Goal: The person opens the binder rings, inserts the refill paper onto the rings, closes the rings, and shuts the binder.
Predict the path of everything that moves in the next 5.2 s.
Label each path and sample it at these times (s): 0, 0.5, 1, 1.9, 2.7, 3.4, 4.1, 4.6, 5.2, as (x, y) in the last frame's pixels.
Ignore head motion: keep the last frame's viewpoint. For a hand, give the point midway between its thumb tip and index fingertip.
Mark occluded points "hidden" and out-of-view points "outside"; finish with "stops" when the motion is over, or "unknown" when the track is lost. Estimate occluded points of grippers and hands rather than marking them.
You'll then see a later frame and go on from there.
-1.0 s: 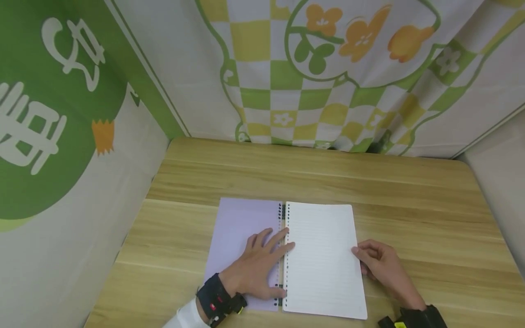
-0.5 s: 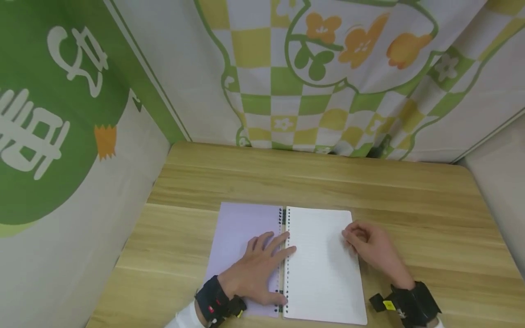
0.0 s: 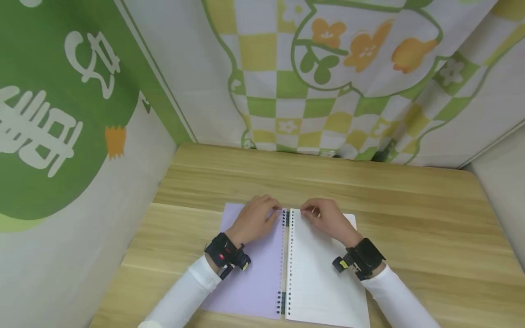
left hand: (273, 210) (276, 209) (279, 209) (278, 213) (279, 224) (272, 268) (272, 290) (274, 291) (277, 290)
right hand: (295, 211) (286, 211) (285, 210) (286, 214) (286, 224) (290, 269) (283, 292) stops

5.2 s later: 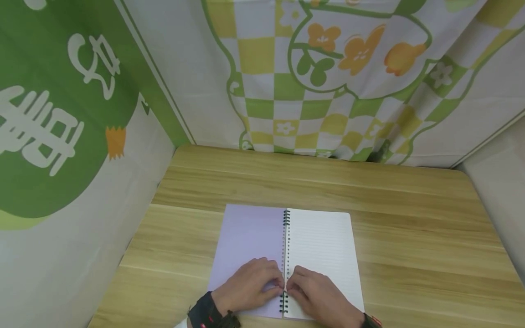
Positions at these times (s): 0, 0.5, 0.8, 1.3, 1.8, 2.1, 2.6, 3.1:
left hand: (275, 288) (276, 308) (276, 310) (272, 292) (227, 240) (216, 238) (215, 262) (220, 264)
right hand: (281, 289) (281, 308) (281, 309) (281, 312) (280, 310) (280, 310) (280, 308) (281, 300)

